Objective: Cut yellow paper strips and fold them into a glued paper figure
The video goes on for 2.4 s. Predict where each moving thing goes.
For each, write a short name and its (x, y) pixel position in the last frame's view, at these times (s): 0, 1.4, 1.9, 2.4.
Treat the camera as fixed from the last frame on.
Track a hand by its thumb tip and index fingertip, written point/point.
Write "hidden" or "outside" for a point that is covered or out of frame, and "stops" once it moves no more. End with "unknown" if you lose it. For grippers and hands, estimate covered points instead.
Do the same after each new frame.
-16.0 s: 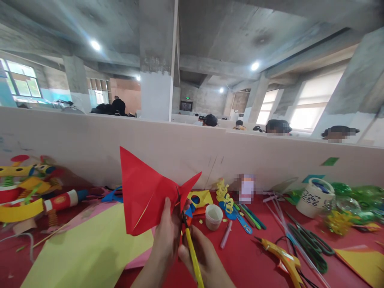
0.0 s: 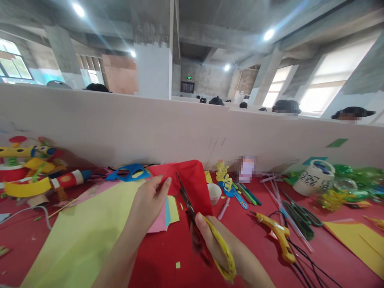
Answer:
left hand: (171, 179)/(164, 194) (169, 184)/(163, 201) (165, 186)/(159, 202) (173, 180)/(175, 182)

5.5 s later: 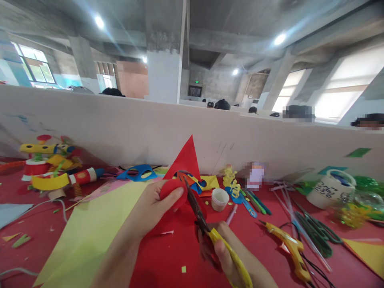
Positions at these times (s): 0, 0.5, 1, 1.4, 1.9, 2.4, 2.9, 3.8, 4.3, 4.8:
red paper sheet: (186, 166) (185, 166) (170, 216) (179, 252) (179, 252) (181, 243) (201, 202) (179, 172) (181, 174) (184, 177)
yellow-handled scissors: hidden hidden (209, 231) (220, 208) (228, 218) (234, 206) (226, 203) (221, 208) (214, 212) (215, 212)
red paper circle: (172, 193) (172, 192) (171, 195) (186, 195) (206, 221) (233, 254) stops
left hand: (184, 188)/(174, 205) (183, 189)/(174, 205) (183, 193)/(170, 209) (194, 197)/(197, 198) (199, 209)/(204, 211) (187, 222)/(193, 222) (198, 186)/(195, 189) (179, 173)/(177, 174) unknown

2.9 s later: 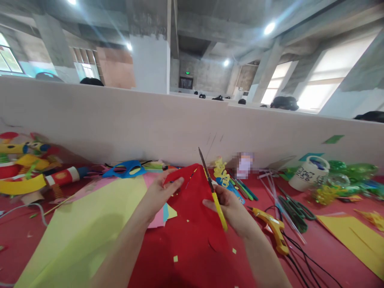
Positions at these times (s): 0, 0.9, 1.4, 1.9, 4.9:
red paper sheet: (187, 196) (163, 167) (165, 169) (168, 172) hidden
yellow-handled scissors: (214, 194) (209, 200) (201, 205) (203, 204) (213, 201)
left hand: (185, 180)/(183, 183) (165, 168)/(164, 169) unknown
right hand: (202, 204)/(202, 193) (209, 193)/(202, 213) (196, 206)/(199, 220) (200, 205)/(200, 218) (210, 198)/(210, 220)

